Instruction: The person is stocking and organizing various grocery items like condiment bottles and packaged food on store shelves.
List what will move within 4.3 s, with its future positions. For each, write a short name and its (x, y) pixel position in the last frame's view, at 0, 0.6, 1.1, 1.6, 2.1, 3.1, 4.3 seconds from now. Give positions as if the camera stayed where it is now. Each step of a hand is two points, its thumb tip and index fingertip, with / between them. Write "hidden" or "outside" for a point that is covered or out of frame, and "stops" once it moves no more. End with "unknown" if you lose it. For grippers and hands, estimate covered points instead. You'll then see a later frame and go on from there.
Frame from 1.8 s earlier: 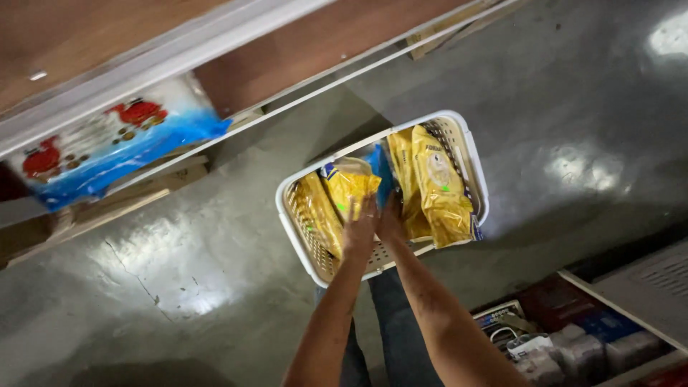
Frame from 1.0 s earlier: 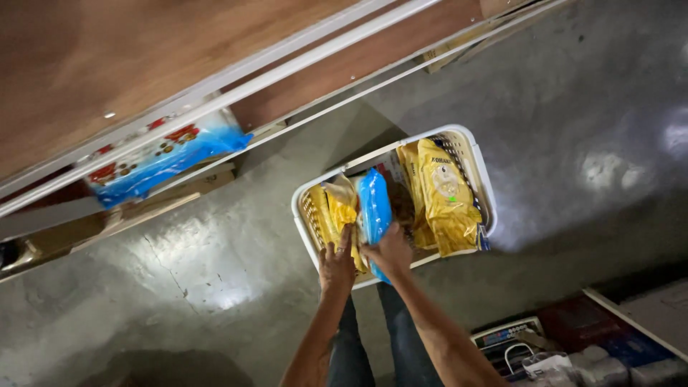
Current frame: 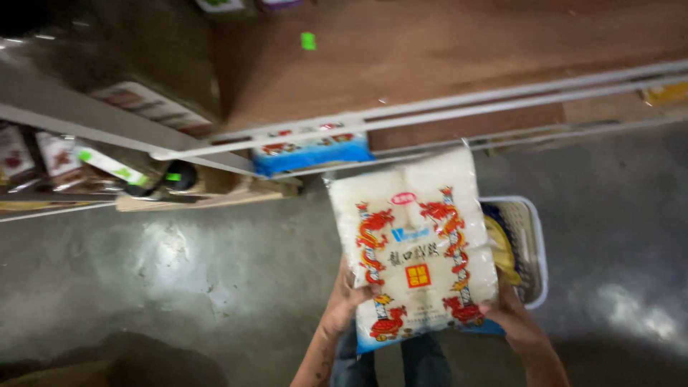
white and blue dragon-print vermicelli pack: (415, 249) (284, 137) (276, 138) (255, 117) stops
white and purple Korean noodle pack: (433, 251) (433, 251) (433, 251) (433, 251) (394, 219) (431, 306) (243, 143)
left hand: (376, 289)/(363, 247) (238, 126)/(245, 132) (234, 121)/(231, 124) (337, 209)/(337, 204) (374, 269)/(376, 264) (391, 311)/(395, 293) (188, 144)/(186, 133)
right hand: (484, 296)/(486, 264) (329, 140)/(329, 124) (311, 119)/(312, 115) (369, 259)/(378, 247) (387, 241)/(405, 235) outside (308, 111)/(305, 114)

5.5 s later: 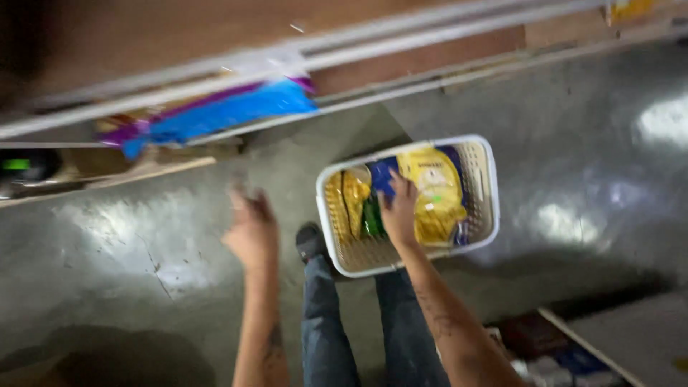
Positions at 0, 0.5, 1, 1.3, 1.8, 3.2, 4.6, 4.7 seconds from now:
yellow and blue Kohaku rice bag: (435, 196) (423, 202) (441, 221) (469, 229) (427, 60) (381, 55) stops
yellow and blue Kohaku rice bag: hidden hidden (517, 162) (517, 162) (517, 162) (436, 175) (442, 1) (411, 2)
left hand: (262, 194)/(235, 182) (410, 242)/(399, 238) (436, 256)/(433, 259) (455, 282)/(446, 258) (411, 77)/(391, 59) (423, 211)/(400, 214) (363, 33)/(348, 14) (354, 35)/(342, 12)
right hand: (381, 189)/(395, 166) (447, 221)/(461, 219) (462, 230)/(453, 238) (487, 255)/(476, 246) (453, 42)/(459, 26) (442, 200)/(446, 198) (417, 20)/(421, 6) (390, 18)/(395, 6)

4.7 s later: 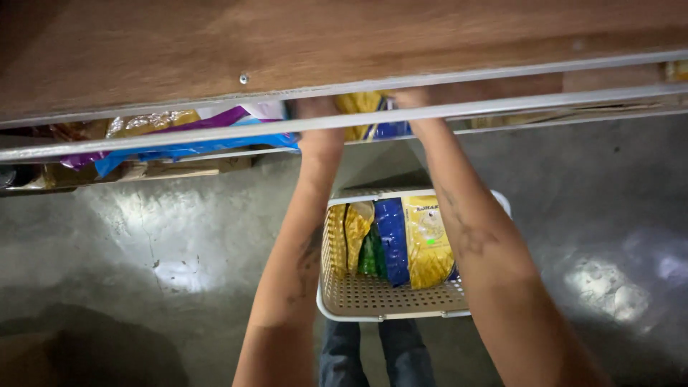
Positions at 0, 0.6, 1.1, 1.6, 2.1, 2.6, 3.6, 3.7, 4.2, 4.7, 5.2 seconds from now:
yellow and blue Kohaku rice bag: (371, 111) (370, 118) (361, 195) (361, 195) (361, 195) (361, 195) hidden hidden hidden hidden hidden
yellow and blue Kohaku rice bag: (430, 241) (430, 241) (430, 241) (410, 265) (420, 317) (453, 332) (346, 111) (339, 98) (305, 112) stops
yellow and blue Kohaku rice bag: (358, 234) (358, 234) (358, 234) (358, 234) (358, 234) (358, 234) (358, 234) (358, 234) (343, 240) (358, 303) (390, 360)
left hand: (333, 106)/(320, 83) (348, 106)/(337, 98) (382, 285)/(381, 270) (400, 290)/(388, 287) (396, 337)/(398, 322) (416, 348)/(415, 326) (360, 128)/(328, 99) (355, 136)/(332, 105) (349, 260)/(358, 261) (350, 306)/(351, 288) (384, 366)/(376, 317)
right hand: (382, 85)/(390, 71) (362, 101)/(367, 83) (431, 277)/(443, 262) (426, 267)/(435, 268) (435, 291)/(422, 296) (457, 338)/(463, 312) (360, 96)/(365, 87) (365, 87)/(376, 74) (351, 235)/(357, 223) (403, 373)/(393, 351) (430, 367)/(451, 322)

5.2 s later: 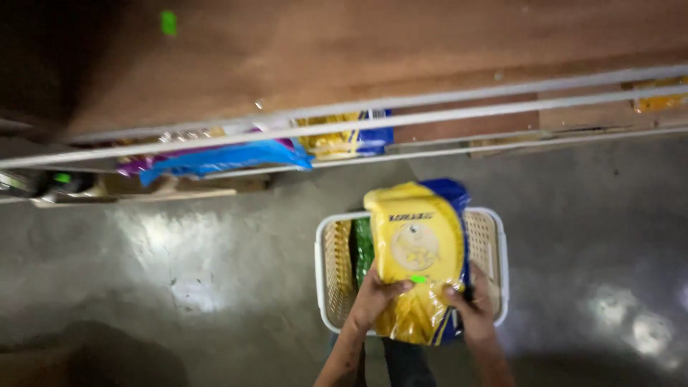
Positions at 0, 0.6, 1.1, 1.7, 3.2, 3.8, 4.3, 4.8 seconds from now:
yellow and blue Kohaku rice bag: (417, 261) (348, 62) (341, 46) outside stops
yellow and blue Kohaku rice bag: (343, 253) (343, 253) (343, 253) (343, 253) (405, 319) outside outside outside
left hand: (411, 284)/(403, 252) (344, 88)/(337, 73) (349, 86)/(339, 72) (361, 131)/(355, 122) (393, 309)/(387, 283) outside outside outside
right hand: (445, 289)/(459, 259) (379, 76)/(384, 69) (375, 82)/(382, 68) (400, 119)/(399, 111) (434, 314)/(441, 269) unknown

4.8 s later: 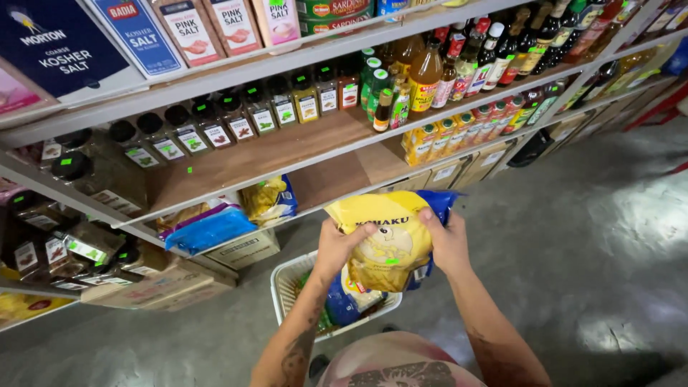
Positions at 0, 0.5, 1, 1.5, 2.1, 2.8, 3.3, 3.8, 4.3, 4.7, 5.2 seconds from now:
yellow and blue Kohaku rice bag: (391, 239) (386, 222) (395, 229) (385, 231) (369, 232) (355, 254) (345, 249) (369, 268) (359, 252) (357, 225) (327, 186)
left hand: (371, 231)/(370, 216) (366, 221)/(384, 222) (351, 233)/(384, 225) (349, 218)/(391, 207) (331, 215)/(358, 204) (317, 246)/(358, 229) (312, 247)/(357, 231) (315, 262)/(364, 247) (355, 259)/(351, 242) (352, 232)/(347, 224) (310, 180)/(299, 176)
right hand: (425, 213)/(421, 208) (405, 209)/(395, 208) (411, 225)/(417, 206) (388, 241)/(407, 200) (404, 248)/(400, 230) (371, 245)/(374, 215) (345, 243)/(353, 202) (392, 271)/(385, 257) (383, 254)/(380, 242) (375, 222)/(374, 217) (336, 174)/(335, 170)

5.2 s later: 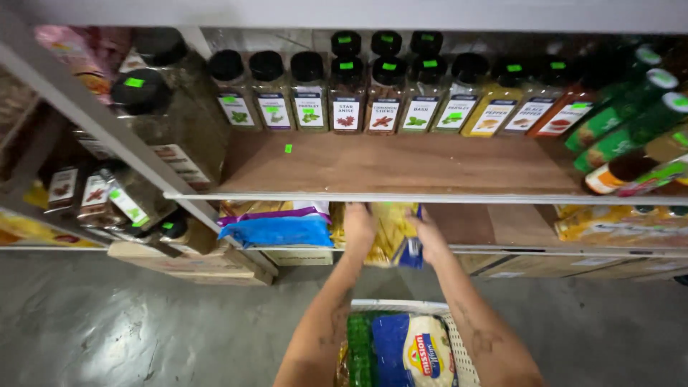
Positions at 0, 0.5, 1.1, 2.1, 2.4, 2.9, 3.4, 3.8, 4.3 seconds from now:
yellow and blue Kohaku rice bag: (391, 231) (378, 217) (370, 202) stops
blue Mission tortilla wraps pack: (414, 349) (414, 349) (414, 349) (411, 344) (443, 366) (440, 376) (421, 385) (463, 294) (420, 213)
left hand: (369, 207)/(357, 196) (376, 192)/(365, 176) (372, 351)/(371, 342) (445, 373)/(442, 366) outside (382, 382)/(407, 372) outside (434, 344)/(436, 326) (391, 219)/(385, 196)
right hand: (407, 215)/(406, 207) (390, 192)/(398, 184) (419, 375)/(420, 365) outside outside outside outside (526, 358)/(523, 347) (461, 218)/(466, 209)

